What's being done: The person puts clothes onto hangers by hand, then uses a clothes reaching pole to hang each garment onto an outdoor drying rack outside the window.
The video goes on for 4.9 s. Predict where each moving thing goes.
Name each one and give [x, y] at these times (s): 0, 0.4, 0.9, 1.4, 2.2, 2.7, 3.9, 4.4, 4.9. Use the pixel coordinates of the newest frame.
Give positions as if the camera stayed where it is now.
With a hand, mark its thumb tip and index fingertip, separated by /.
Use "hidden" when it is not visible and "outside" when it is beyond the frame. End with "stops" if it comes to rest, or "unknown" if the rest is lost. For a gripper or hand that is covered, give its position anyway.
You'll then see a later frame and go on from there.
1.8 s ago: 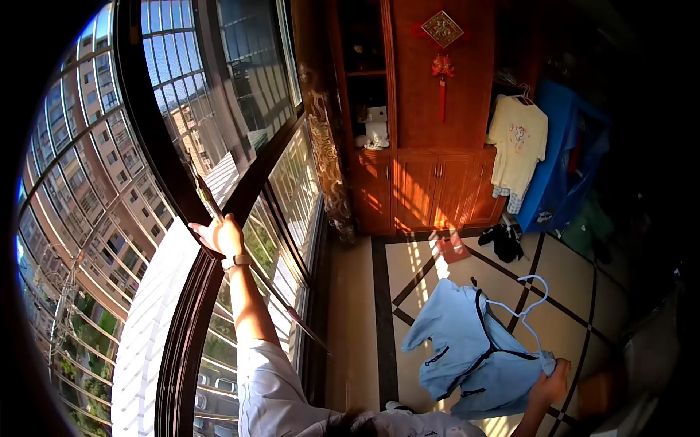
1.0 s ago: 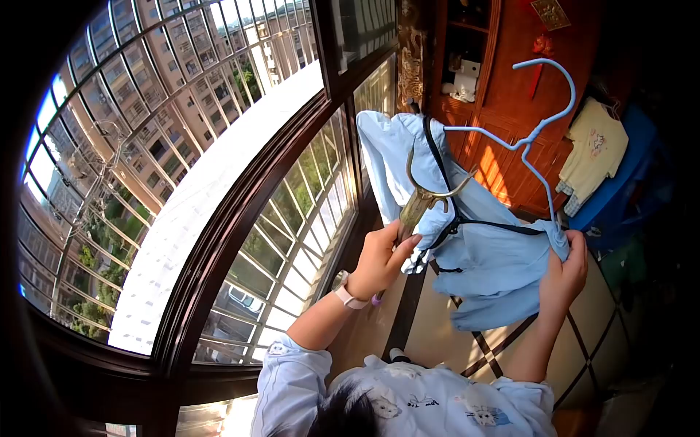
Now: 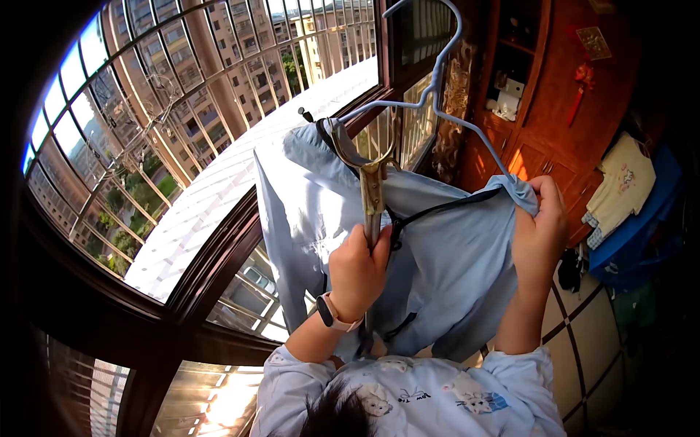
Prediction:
metal clothes reaching pole with purple handle: [370, 273] [377, 269] [393, 263] [414, 185] [404, 76] [328, 4] outside outside [343, 2]
light blue jacket on blue hanger: [410, 240] [412, 243] [428, 237] [463, 143] [424, 4] outside outside outside outside
left hand: [389, 231]/[370, 249] [396, 222]/[379, 225] [394, 191]/[378, 199] [465, 1]/[443, 9] [432, 38]/[411, 15] [294, 273]/[287, 256] [296, 240]/[304, 231] [288, 219]/[301, 215] [312, 245]/[321, 237]
right hand: [524, 193]/[532, 192] [501, 202]/[513, 191] [499, 205]/[515, 189] [400, 326]/[408, 303] [442, 247]/[440, 257] [358, 73]/[348, 98] [348, 50]/[347, 68] outside/[357, 9] [360, 31]/[354, 46]

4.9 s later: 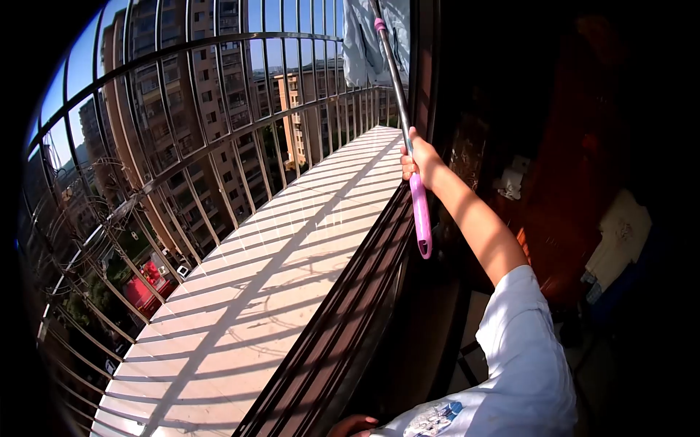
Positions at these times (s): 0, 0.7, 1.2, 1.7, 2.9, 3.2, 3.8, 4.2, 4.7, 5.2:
metal clothes reaching pole with purple handle: [395, 74] [371, 280] [551, 322] [608, 292] [606, 255] [603, 246] [607, 241] [621, 243] stops
left hand: [368, 433]/[374, 419] [452, 389]/[437, 335] [567, 360]/[562, 368] [602, 337]/[602, 338] [610, 254]/[609, 258] [608, 251]/[608, 255] [614, 249]/[613, 253] [621, 249]/[619, 252] [624, 255]/[622, 256] [624, 254]/[623, 254]
right hand: [414, 127]/[406, 151] outside [547, 406]/[555, 390] [605, 327]/[604, 328] [640, 203]/[641, 199] [640, 197]/[640, 197] [643, 198]/[643, 197] [645, 203]/[645, 204] stops

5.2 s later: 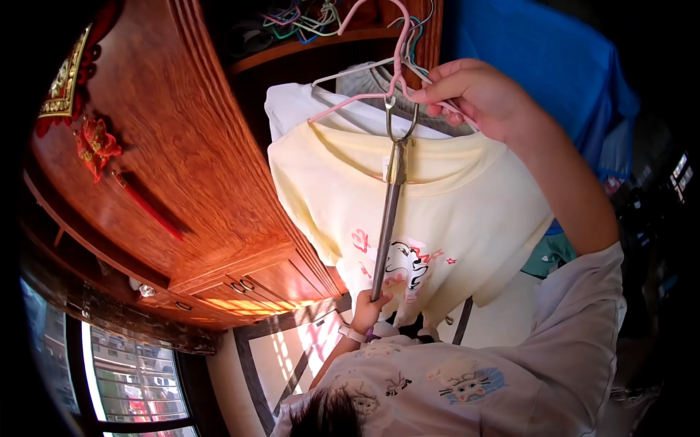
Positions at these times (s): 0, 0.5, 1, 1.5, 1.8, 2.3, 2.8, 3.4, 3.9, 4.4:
metal clothes reaching pole with purple handle: [383, 251] [367, 253] [324, 309] [266, 366] [206, 381] outside hidden hidden hidden hidden
pale yellow T-shirt on pink hanger: [407, 224] [403, 233] [359, 283] [302, 329] [266, 312] [161, 326] [134, 430] hidden hidden hidden
white T-shirt with black dog print on hanger: [301, 107] [435, 145] [393, 155] [391, 155] [416, 135] stops
left hand: [391, 295]/[379, 307] [383, 294]/[374, 306] [362, 328]/[361, 338] [318, 369]/[321, 379] [259, 406]/[261, 414] outside unknown
right hand: [416, 95]/[421, 100] [418, 61]/[422, 74] [402, 69]/[398, 76] [388, 114]/[391, 92] [401, 358]/[404, 345] outside outside outside unknown

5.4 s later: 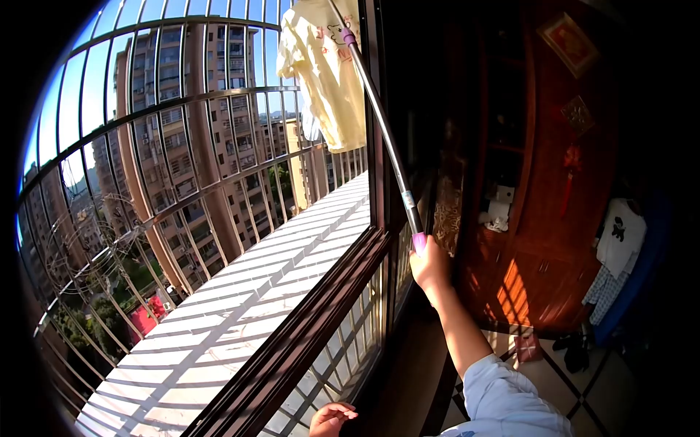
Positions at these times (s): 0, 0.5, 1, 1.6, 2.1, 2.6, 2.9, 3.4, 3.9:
metal clothes reaching pole with purple handle: [380, 115] [386, 115] [409, 115] [383, 145] [389, 123] [404, 119] [418, 115] [407, 121] [390, 122]
pale yellow T-shirt on pink hanger: [326, 71] [333, 75] [319, 80] [316, 108] [341, 71] [340, 73] [335, 76] [321, 76] [323, 94]
left hand: [340, 419]/[342, 398] [384, 383]/[378, 361] [472, 233]/[470, 216] [446, 265]/[439, 245] [433, 237]/[420, 210] [457, 234]/[448, 205] [478, 235]/[471, 206] [467, 228]/[460, 200] [422, 227]/[397, 205]
right hand: [412, 250]/[422, 245] [420, 243]/[430, 234] [466, 259]/[473, 243] [440, 292]/[446, 277] [421, 264]/[423, 252] [451, 261]/[457, 244] [473, 260]/[478, 240] [460, 254]/[468, 239] [413, 227]/[412, 227]

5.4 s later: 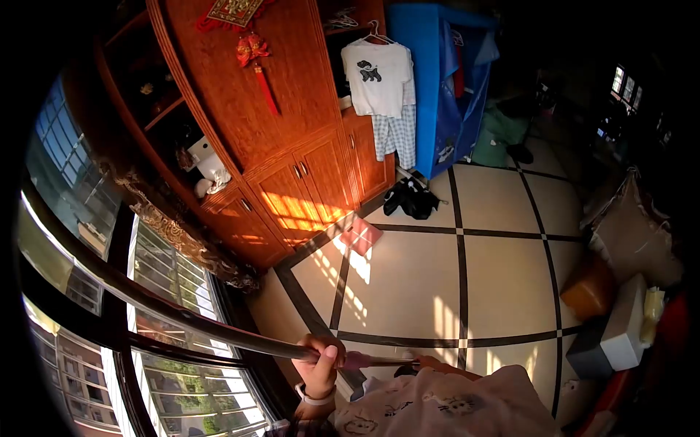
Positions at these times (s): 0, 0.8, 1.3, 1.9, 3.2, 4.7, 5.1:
metal clothes reaching pole with purple handle: [252, 342] [314, 132] [341, 129] [370, 139] [264, 313] hidden hidden
white T-shirt with black dog print on hanger: [377, 79] [377, 79] [375, 71] [386, 61] [236, 304] hidden hidden
left hand: [329, 347]/[322, 356] [348, 130]/[348, 141] [359, 124]/[363, 128] [390, 134]/[396, 138] [312, 307]/[330, 318] unknown
right hand: [411, 369]/[416, 362] [414, 115]/[417, 110] [395, 50]/[397, 47] [408, 42]/[410, 44] [359, 256]/[352, 247] outside outside

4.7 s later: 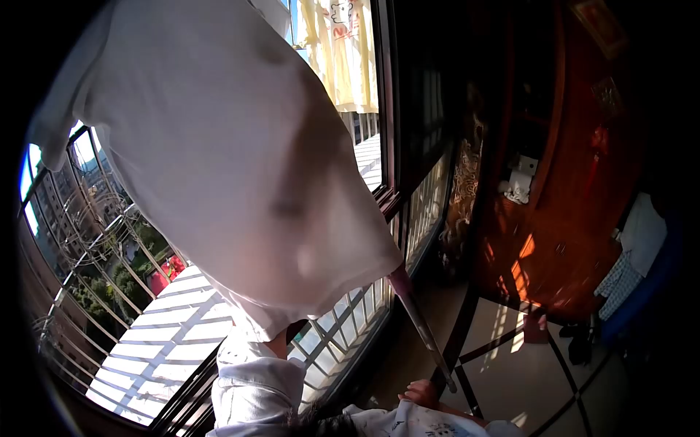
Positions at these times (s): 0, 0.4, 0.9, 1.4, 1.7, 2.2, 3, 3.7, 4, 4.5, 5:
metal clothes reaching pole with purple handle: [402, 290] [386, 304] [384, 152] [353, 61] [351, 65] [379, 66] [384, 73] [374, 72] [379, 71] [371, 62] [360, 61]
white T-shirt with black dog print on hanger: [241, 164] [327, 157] [328, 7] outside outside outside [307, 6] [315, 2] outside outside outside
left hand: [375, 103]/[377, 125] [369, 116]/[361, 115] [384, 107]/[366, 84] [396, 196]/[377, 166] [389, 156]/[368, 130] [421, 150]/[413, 126] [432, 159]/[421, 135] [421, 165]/[408, 144] [425, 166]/[409, 141] [409, 153]/[385, 128] [402, 152]/[379, 131]
right hand: [399, 396]/[409, 390] [382, 402]/[377, 392] [405, 356]/[408, 360] [394, 254]/[393, 270] [390, 225]/[390, 241] [419, 226]/[423, 243] [434, 229]/[436, 247] [421, 233]/[422, 252] [424, 233]/[424, 251] [418, 221]/[414, 242] [415, 220]/[410, 242]

